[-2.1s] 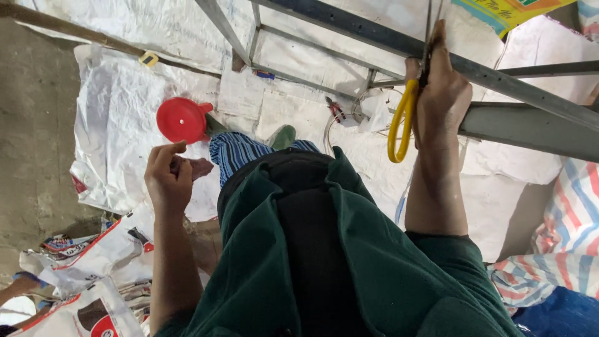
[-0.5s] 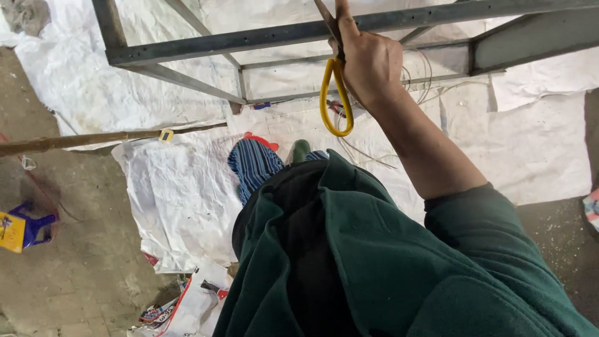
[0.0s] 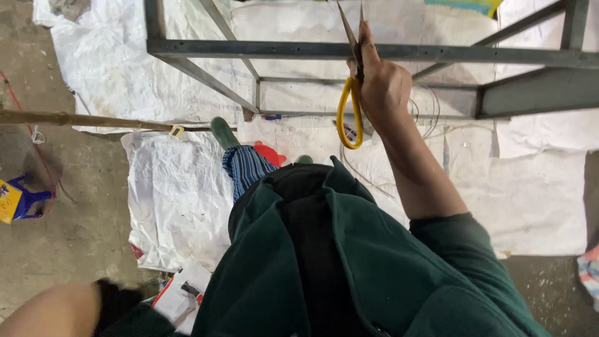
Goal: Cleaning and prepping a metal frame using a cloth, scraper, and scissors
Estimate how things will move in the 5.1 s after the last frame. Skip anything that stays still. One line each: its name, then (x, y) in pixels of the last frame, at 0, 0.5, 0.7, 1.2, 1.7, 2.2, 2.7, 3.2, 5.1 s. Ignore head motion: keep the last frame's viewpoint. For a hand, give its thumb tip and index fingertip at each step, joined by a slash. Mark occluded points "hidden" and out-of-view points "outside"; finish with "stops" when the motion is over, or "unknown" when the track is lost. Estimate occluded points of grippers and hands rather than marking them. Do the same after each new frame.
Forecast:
scissors with yellow and red handles: (358, 75) (360, 65) (306, 86) (329, 102) (380, 176) (324, 176) (318, 178) (354, 197) (303, 127)
purple cloth: hidden (158, 76) (158, 85) (116, 48) (200, 135) (205, 156) (210, 176) (214, 194) (279, 149)
right hand: (350, 58)/(369, 28) (355, 54)/(360, 16) (294, 72)/(296, 34) (315, 85)/(335, 58) (385, 160)/(370, 168) (326, 161)/(312, 171) (321, 162)/(304, 173) (352, 179)/(343, 186) (295, 121)/(300, 110)

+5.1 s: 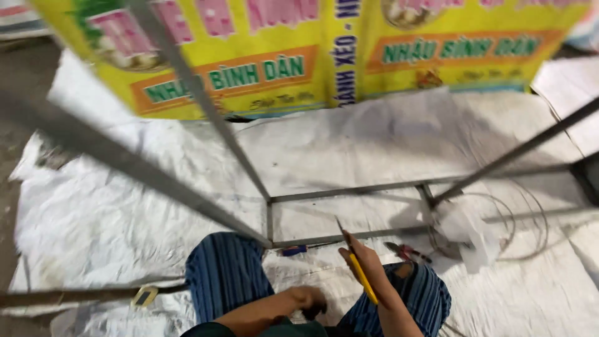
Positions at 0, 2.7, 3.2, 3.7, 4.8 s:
scissors with yellow and red handles: (356, 259) (257, 229) (280, 264) (310, 255) (326, 274)
purple cloth: (315, 307) hidden hidden hidden (215, 216)
right hand: (340, 250)/(343, 230) (246, 226)/(250, 207) (267, 259)/(270, 250) (296, 248)/(299, 249) (325, 261)/(323, 251)

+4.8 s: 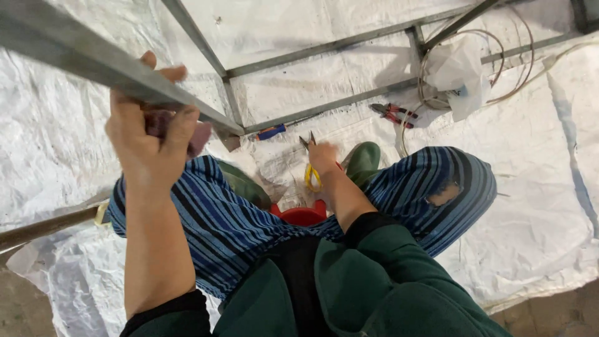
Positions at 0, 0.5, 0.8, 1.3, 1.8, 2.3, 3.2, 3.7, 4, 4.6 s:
purple cloth: (180, 131) (189, 125) (188, 124) (180, 125) (174, 119) (162, 126) (170, 130) (181, 131) (178, 132) (193, 138)
blue-handled screwdriver: (274, 131) (274, 131) (267, 139) (257, 138) (253, 77) (236, 133) (235, 132) (230, 128) (251, 134) (268, 143)
left hand: (182, 102)/(149, 64) (189, 103)/(186, 94) (201, 101)/(189, 91) (188, 103)/(177, 90) (160, 87)/(155, 75) (152, 99)/(140, 89) (167, 101)/(152, 97) (171, 111)/(141, 74) (169, 110)/(142, 76) (188, 118)/(172, 84)
right hand: (313, 151)/(309, 141) (277, 137)/(273, 128) (276, 135)/(274, 132) (266, 147)/(265, 137) (268, 81)/(244, 70) (246, 156)/(235, 96) (231, 141)/(219, 110) (227, 135)/(217, 103) (238, 136)/(227, 115) (256, 143)/(246, 127)

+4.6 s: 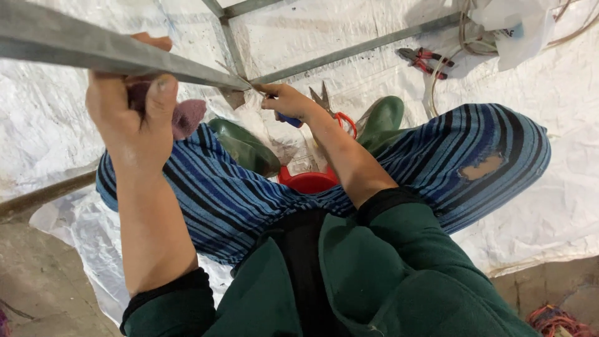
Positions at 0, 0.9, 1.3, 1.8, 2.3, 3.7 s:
purple cloth: (174, 112) (178, 104) (181, 109) (144, 9) (146, 13) (167, 96)
blue-handled screwdriver: (276, 101) (270, 75) (266, 69) (262, 55) (256, 56) (247, 130)
left hand: (164, 86)/(137, 40) (164, 132)/(150, 86) (163, 148)/(143, 105) (154, 23)/(151, 37) (155, 32)/(155, 46) (163, 83)/(150, 78)
right hand: (262, 103)/(250, 83) (270, 79)/(245, 71) (269, 69)/(245, 67) (265, 56)/(242, 59) (254, 60)/(233, 59) (230, 116)/(231, 64)

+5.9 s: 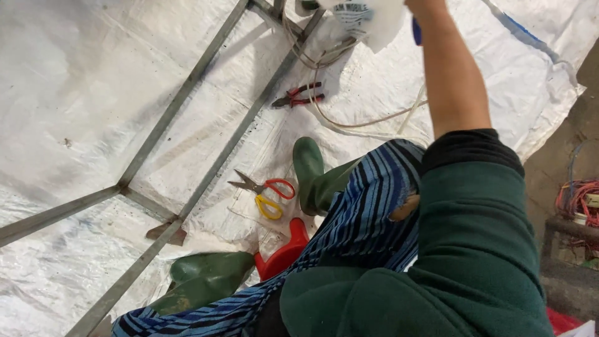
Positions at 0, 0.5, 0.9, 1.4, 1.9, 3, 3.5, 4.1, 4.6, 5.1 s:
blue-handled screwdriver: hidden hidden (416, 120) (353, 164) outside (177, 280) (187, 283) (175, 328) outside outside
translucent plastic bag: hidden hidden (364, 72) (364, 88) (343, 91) stops

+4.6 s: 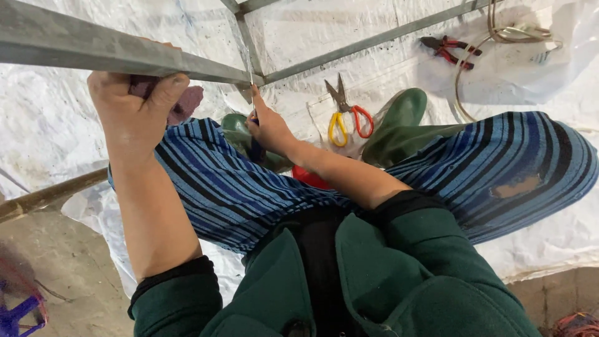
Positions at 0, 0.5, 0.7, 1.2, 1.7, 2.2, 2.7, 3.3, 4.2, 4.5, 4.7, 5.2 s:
purple cloth: (176, 99) (173, 100) (174, 99) (174, 100) (172, 99) (171, 97) (170, 97) (153, 88) (142, 86) (160, 88) (155, 89) (158, 97)
blue-handled screwdriver: (255, 122) (225, 122) (236, 126) (263, 136) (282, 91) (287, 83) (336, 87) (358, 40) (359, 50) stops
rusty metal scraper: (243, 93) (243, 93) (243, 93) (243, 93) (243, 93) (243, 93) (243, 93) (243, 93) (247, 84) (248, 81) (248, 78) (205, 11)
left hand: (181, 77)/(168, 57) (181, 73)/(167, 54) (183, 75)/(168, 63) (181, 77)/(163, 52) (175, 82)/(152, 50) (179, 73)/(162, 52) (176, 75)/(156, 53) (173, 65)/(164, 61) (155, 58)/(142, 49) (178, 63)/(154, 43) (170, 63)/(154, 45) (160, 56)/(158, 41)
right hand: (245, 125)/(254, 84) (223, 125)/(232, 76) (231, 126)/(242, 83) (253, 117)/(257, 83) (283, 92)/(262, 74) (298, 89)/(273, 75) (332, 66)/(326, 44) (360, 42)/(353, 34) (234, 100)/(232, 93) (228, 85)/(232, 81) (241, 95)/(247, 89) (221, 8)/outside

